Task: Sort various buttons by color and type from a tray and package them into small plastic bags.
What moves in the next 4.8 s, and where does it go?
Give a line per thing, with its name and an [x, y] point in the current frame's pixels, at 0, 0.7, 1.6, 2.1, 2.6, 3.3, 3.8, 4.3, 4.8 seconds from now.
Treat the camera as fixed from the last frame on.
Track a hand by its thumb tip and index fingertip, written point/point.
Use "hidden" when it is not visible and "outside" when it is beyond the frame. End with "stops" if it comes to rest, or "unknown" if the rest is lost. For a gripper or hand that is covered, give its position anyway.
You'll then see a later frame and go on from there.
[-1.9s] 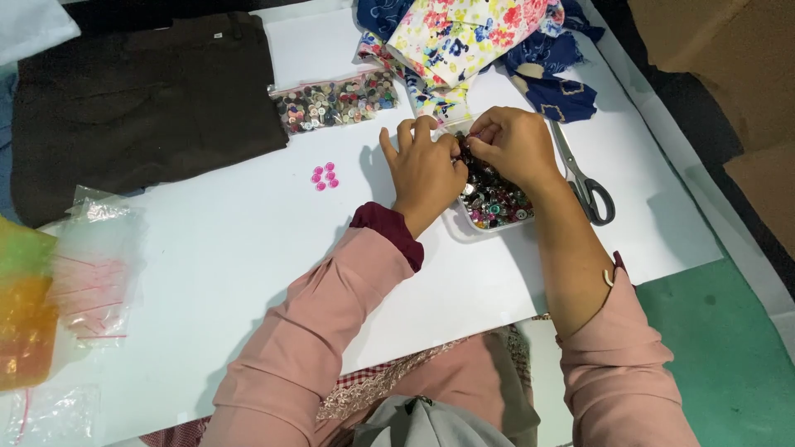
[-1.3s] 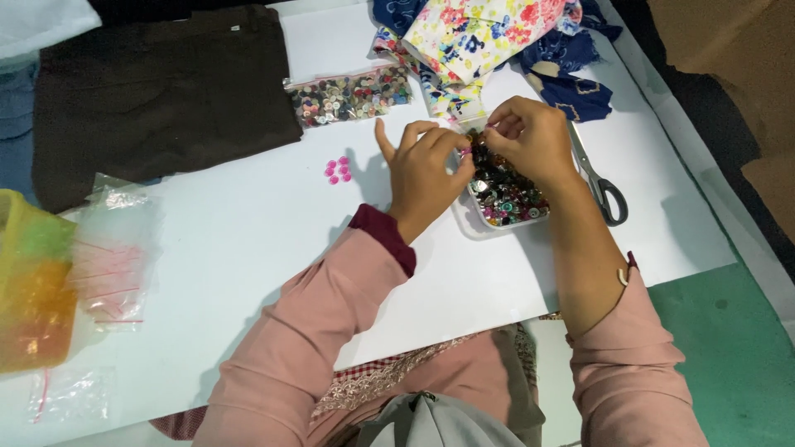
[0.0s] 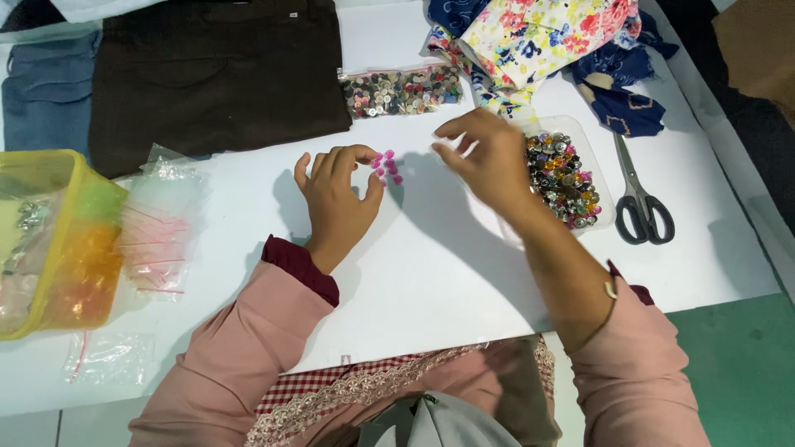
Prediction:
small clear zip bag: hidden hidden [200, 247] [190, 218] [320, 143] [346, 144] [347, 149] [363, 161] [352, 163]
left hand: [373, 176]/[374, 160] [293, 186]/[288, 161] [201, 262]/[185, 247] [175, 241]/[152, 207] [325, 142]/[321, 139] [350, 147]/[344, 151] [352, 149]/[339, 161] [382, 173]/[361, 142] [372, 167]/[369, 134]
right hand: [440, 146]/[439, 134] [469, 122]/[461, 112] [216, 231]/[206, 227] [217, 204]/[211, 201] [335, 148]/[333, 134] [360, 142]/[349, 134] [352, 147]/[350, 144] [377, 154]/[368, 150] [364, 158]/[361, 148]

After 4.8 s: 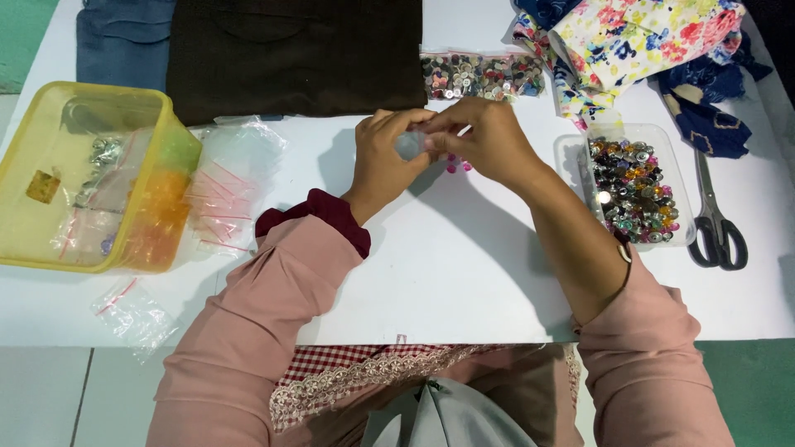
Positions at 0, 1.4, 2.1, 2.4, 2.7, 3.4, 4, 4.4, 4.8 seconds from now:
pink button: [467, 166] [458, 153] hidden hidden hidden hidden hidden hidden hidden
pink button: hidden hidden hidden hidden [455, 147] [437, 111] hidden hidden hidden
pink button: [457, 152] [457, 152] [457, 152] [457, 152] [457, 152] [457, 152] [457, 152] [461, 144] [464, 137]
left hand: [428, 152]/[435, 117] [436, 147]/[422, 115] [444, 151]/[427, 120] [440, 150]/[423, 118] stops
right hand: [426, 142]/[424, 131] [459, 164]/[454, 158] [439, 128]/[442, 112] [459, 150]/[454, 144] [456, 160]/[457, 149] [434, 119]/[437, 104] [460, 120]/[454, 111] [456, 150]/[463, 124] [467, 140]/[462, 131]

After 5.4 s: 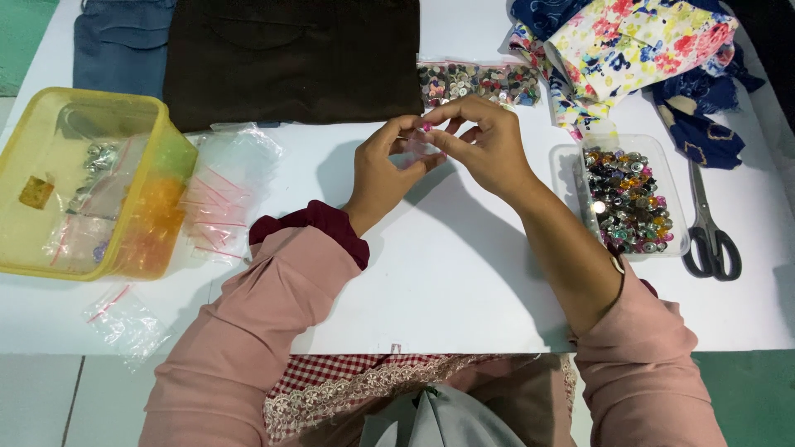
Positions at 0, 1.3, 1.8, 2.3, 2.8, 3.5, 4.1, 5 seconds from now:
small clear zip bag: [415, 147] [412, 141] [424, 145] [428, 153] [426, 147] [266, 213] [136, 255] hidden
left hand: [446, 158]/[427, 125] [432, 145]/[418, 106] [441, 156]/[434, 119] [420, 128]/[432, 110] [416, 122]/[424, 112] [240, 200]/[218, 157] [89, 245]/[51, 209] [155, 211]/[163, 208]
right hand: [424, 134]/[426, 117] [451, 138]/[443, 126] [432, 128]/[429, 106] [430, 143]/[432, 131] [422, 143]/[433, 93] [277, 213]/[269, 186] [155, 236]/[138, 246] [238, 214]/[233, 208]

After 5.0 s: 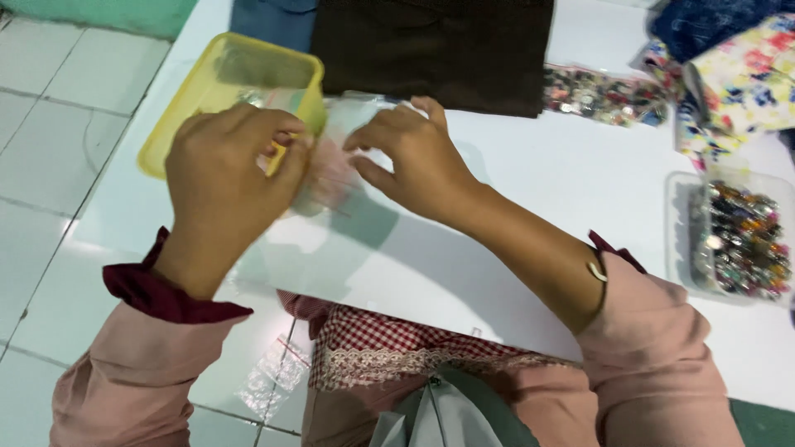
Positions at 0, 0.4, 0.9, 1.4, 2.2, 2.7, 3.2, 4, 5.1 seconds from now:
orange button: hidden hidden hidden hidden [736, 230] [601, 176] [548, 160] [552, 153] [552, 153]
orange button: hidden hidden hidden [719, 241] [742, 233] [625, 173] [557, 160] [559, 153] [559, 153]
left hand: [292, 138]/[300, 136] [539, 176]/[541, 170] [691, 241]/[702, 230] [696, 245]/[702, 230] [728, 236]/[747, 227] [595, 183]/[610, 170] [542, 163]/[549, 153] [538, 176]/[583, 135] [699, 195]/[697, 211]
right hand: [352, 159]/[348, 153] [529, 191]/[528, 175] [746, 237]/[742, 212] [732, 248]/[724, 228] [746, 237]/[752, 222] [622, 176]/[630, 164] [565, 164]/[564, 158] [615, 174]/[617, 156] [759, 268]/[762, 250]

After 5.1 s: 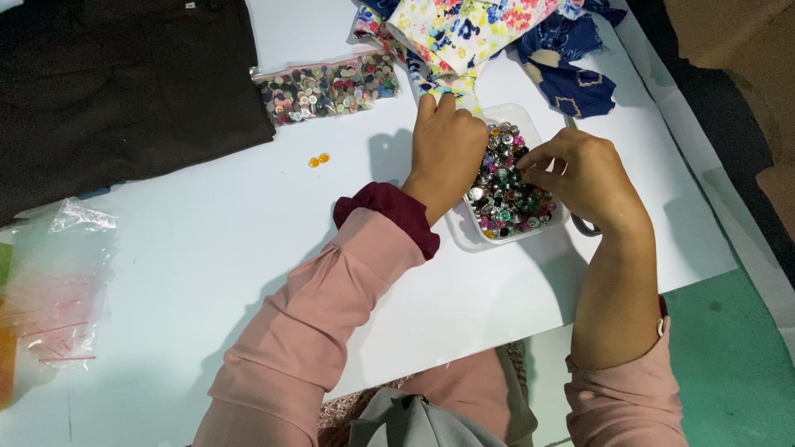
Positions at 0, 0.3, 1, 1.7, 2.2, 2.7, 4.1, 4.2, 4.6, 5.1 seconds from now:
orange button: hidden hidden [301, 153] [318, 164] [316, 163] [320, 157] stops
orange button: hidden hidden [435, 151] [326, 159] [325, 159] [331, 154] stops
orange button: hidden hidden hidden hidden hidden hidden [474, 121] [453, 130] [327, 164] [324, 167]
orange button: hidden hidden hidden hidden hidden hidden hidden hidden [389, 147] [342, 164]
left hand: [463, 133]/[465, 148] [470, 134]/[473, 137] [304, 162]/[301, 141] [319, 174]/[313, 153] [314, 173]/[310, 149] [402, 174]/[408, 148] [471, 125]/[474, 118] [452, 132]/[452, 127] [329, 172]/[320, 164] [327, 175]/[312, 166]
right hand: [529, 176]/[524, 160] [524, 173]/[522, 158] [438, 156]/[428, 145] [341, 163]/[332, 155] [339, 163]/[331, 160] [447, 112]/[436, 104] [500, 103]/[506, 96] [503, 98]/[506, 93] [391, 161]/[385, 144] [349, 170]/[343, 162]

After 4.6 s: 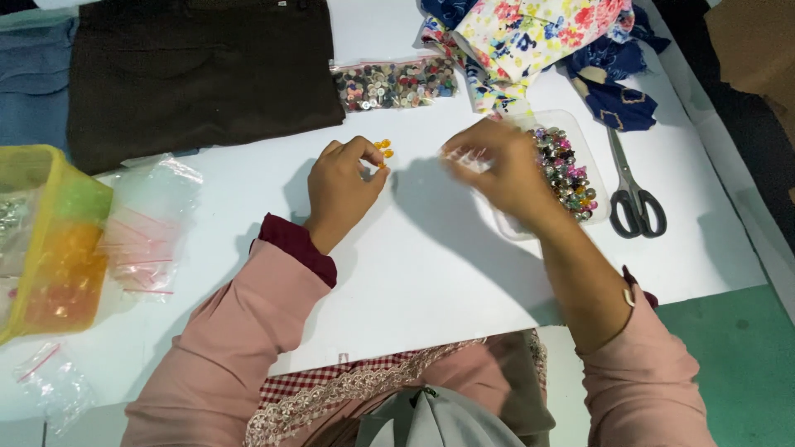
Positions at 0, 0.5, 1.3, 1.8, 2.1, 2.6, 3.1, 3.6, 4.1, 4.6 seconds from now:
orange button: [445, 154] [392, 167] stops
orange button: hidden hidden hidden hidden hidden hidden hidden hidden [554, 191] [396, 187]
left hand: [381, 173]/[376, 165] [378, 176]/[367, 166] [369, 174]/[366, 168] [373, 170]/[368, 165] [370, 167]/[368, 170] [373, 164]/[366, 167] [523, 198]/[524, 189] [547, 202]/[547, 194] [550, 196]/[551, 185] [393, 193]/[389, 188]
right hand: [447, 167]/[444, 151] [399, 173]/[395, 165] [399, 172]/[393, 165] [397, 169]/[393, 164] [397, 169]/[393, 166] [401, 168]/[393, 158] [581, 178]/[577, 165] [590, 201]/[580, 186] [582, 194]/[579, 182] [432, 183]/[436, 176]

